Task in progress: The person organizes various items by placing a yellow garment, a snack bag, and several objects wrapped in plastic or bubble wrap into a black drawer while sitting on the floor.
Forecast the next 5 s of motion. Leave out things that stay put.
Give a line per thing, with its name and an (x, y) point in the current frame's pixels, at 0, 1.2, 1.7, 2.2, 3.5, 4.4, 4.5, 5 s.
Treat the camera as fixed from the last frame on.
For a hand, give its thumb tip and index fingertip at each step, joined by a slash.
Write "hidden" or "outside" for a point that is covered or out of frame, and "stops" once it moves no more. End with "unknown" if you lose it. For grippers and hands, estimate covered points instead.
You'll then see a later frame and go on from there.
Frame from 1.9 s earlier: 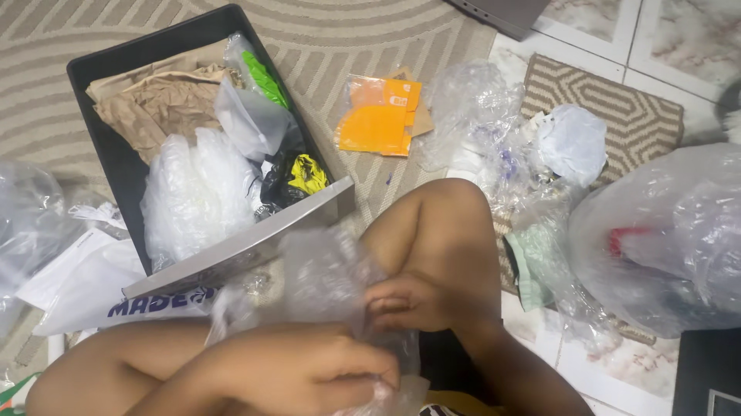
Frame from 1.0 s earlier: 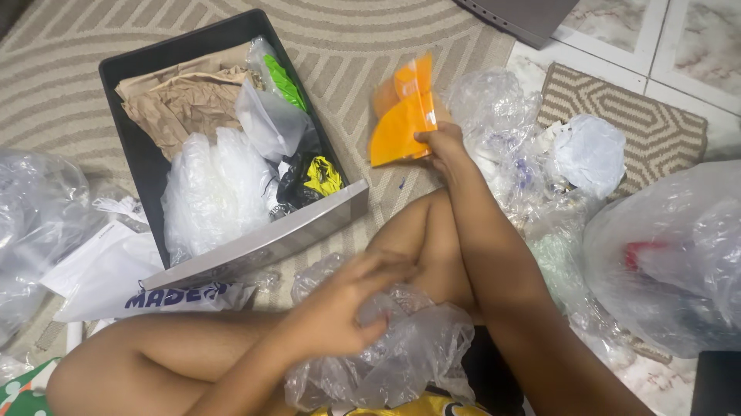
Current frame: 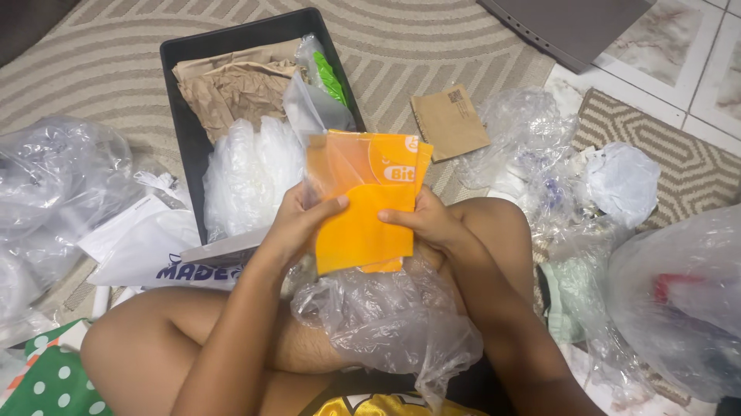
orange snack pouches: (365, 199) (378, 256) (398, 66) (319, 40) (314, 59) (317, 45) (314, 43) (332, 75)
left hand: (343, 202)/(346, 183) (349, 246)/(366, 227) (334, 74)/(334, 66) (345, 93)/(334, 64) (312, 98)/(308, 67) (314, 92)/(311, 70) (317, 90)/(315, 63) (324, 81)/(309, 68)
right hand: (382, 214)/(372, 189) (400, 260)/(361, 234) (409, 82)/(410, 38) (331, 51)/(329, 15) (322, 92)/(317, 58) (318, 82)/(318, 67) (316, 73)/(317, 59) (382, 51)/(377, 43)

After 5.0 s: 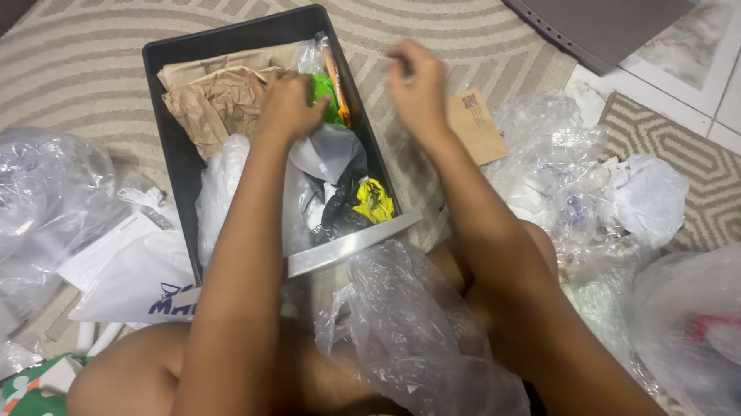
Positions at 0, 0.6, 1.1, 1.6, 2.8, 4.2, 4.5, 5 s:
small brown paper bag: (475, 127) (453, 94) (478, 170) (435, 203) (209, 24) (239, 51) stops
clear plastic bag with blue label: (571, 210) (571, 210) (571, 210) (571, 210) (571, 210) (571, 210) (571, 210) (589, 228)
left hand: (327, 97)/(309, 81) (347, 117)/(335, 78) (439, 218)/(415, 171) (392, 241)/(379, 213) (263, 89)/(222, 85) (254, 85)/(203, 42) (307, 124)/(258, 65) (499, 239)/(503, 194)
right hand: (394, 68)/(387, 58) (479, 120)/(483, 88) (496, 213)/(501, 179) (446, 232)/(443, 193) (255, 34)/(240, 24) (402, 109)/(388, 101) (575, 178)/(580, 167) (567, 186)/(574, 185)

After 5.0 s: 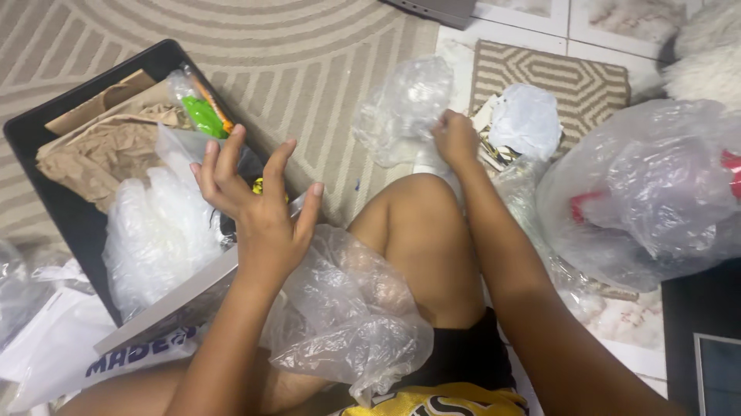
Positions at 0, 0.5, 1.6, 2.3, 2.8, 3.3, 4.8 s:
clear plastic bag with blue label: (463, 156) (379, 106) (333, 170) (346, 152) (340, 155) (325, 123) (268, 198)
left hand: (317, 184)/(291, 143) (355, 177)/(297, 127) (263, 245)/(255, 229) (162, 236)/(154, 232) (143, 220)/(151, 206) (143, 213)/(133, 179) (26, 242)/(53, 253)
right hand: (435, 127)/(442, 124) (413, 125)/(404, 99) (401, 124)/(397, 105) (495, 100)/(517, 63) (503, 112)/(519, 86) (481, 143)/(490, 109) (477, 78)/(462, 94)

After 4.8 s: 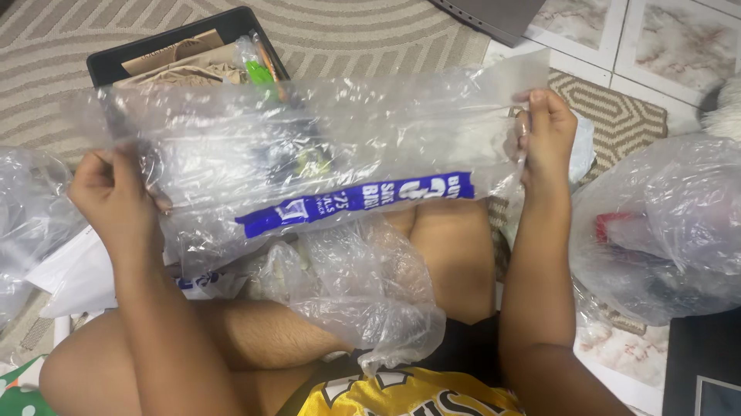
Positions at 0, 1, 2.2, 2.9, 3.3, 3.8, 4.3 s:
clear plastic bag with blue label: (330, 156) (321, 108) (322, 142) (369, 219) (380, 220) (449, 71) (419, 248)
left hand: (116, 143)/(133, 160) (124, 18)/outside (255, 164)/(262, 148) (254, 201)/(279, 176) (357, 263)/(365, 219) (352, 196)/(271, 122) (356, 256)/(394, 266)
right hand: (543, 91)/(525, 103) (392, 70)/(379, 43) (408, 126)/(397, 91) (437, 138)/(411, 114) (454, 124)/(419, 130) (571, 127)/(542, 113) (524, 298)/(490, 308)

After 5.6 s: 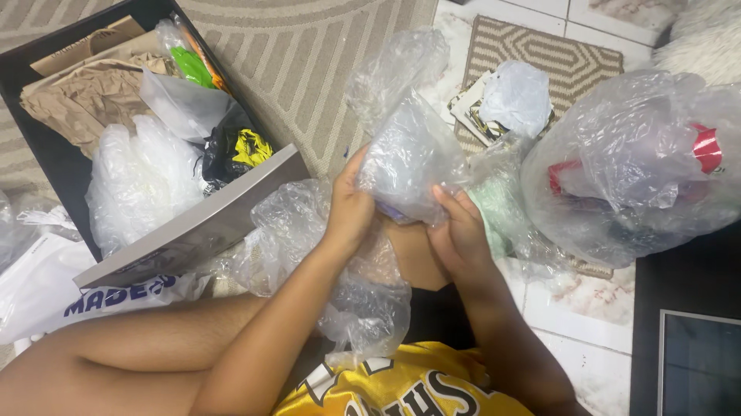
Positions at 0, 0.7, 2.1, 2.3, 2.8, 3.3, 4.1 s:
clear plastic bag with blue label: (411, 162) (336, 177) (329, 210) (367, 212) (350, 214) (348, 227) (495, 188)
crumpled clear plastic bag: (396, 72) (396, 72) (389, 95) (414, 122) (426, 107) (426, 77) (426, 77)
small clear plastic bag: (509, 185) (509, 185) (509, 185) (509, 185) (512, 186) (404, 186) (392, 191)
left hand: (381, 187)/(380, 139) (367, 208)/(352, 164) (356, 234)/(347, 198) (379, 238)/(373, 179) (370, 234)/(360, 210) (357, 251)/(360, 223) (438, 254)/(398, 205)
right hand: (439, 191)/(431, 174) (352, 209)/(343, 194) (392, 207)/(381, 199) (417, 225)/(403, 213) (522, 209)/(521, 205) (473, 192)/(473, 175) (496, 177)/(492, 162)

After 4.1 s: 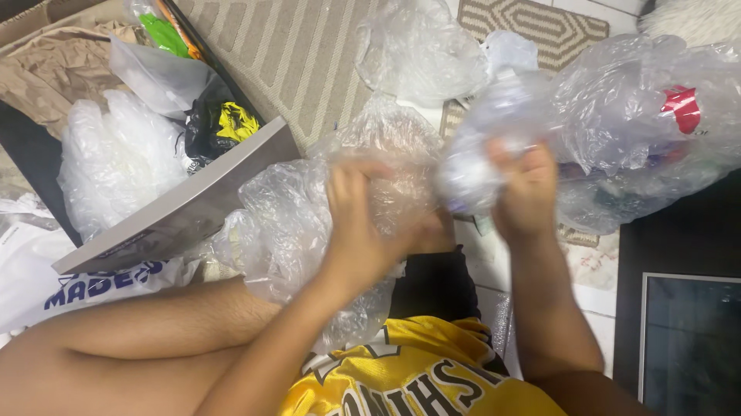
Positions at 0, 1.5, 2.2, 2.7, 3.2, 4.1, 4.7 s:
translucent plastic bag with handles: (301, 237) (301, 237) (301, 237) (301, 237) (301, 237) (357, 186) (344, 169)
clear plastic bag with blue label: (486, 150) (379, 168) (324, 158) (288, 93) (238, 97) stops
small clear plastic bag: (382, 156) (362, 150) (352, 153) (297, 88) (237, 89) stops
left hand: (429, 221)/(388, 172) (367, 234)/(392, 176) (369, 231)/(366, 198) (322, 214)/(322, 192) (210, 228)/(211, 220) (302, 227)/(300, 227) (265, 249)/(259, 238)
right hand: (486, 141)/(482, 126) (391, 178)/(388, 152) (353, 144)/(346, 127) (300, 68)/(305, 64) (328, 99)/(321, 82) (398, 178)/(413, 161) (449, 186)/(456, 178)

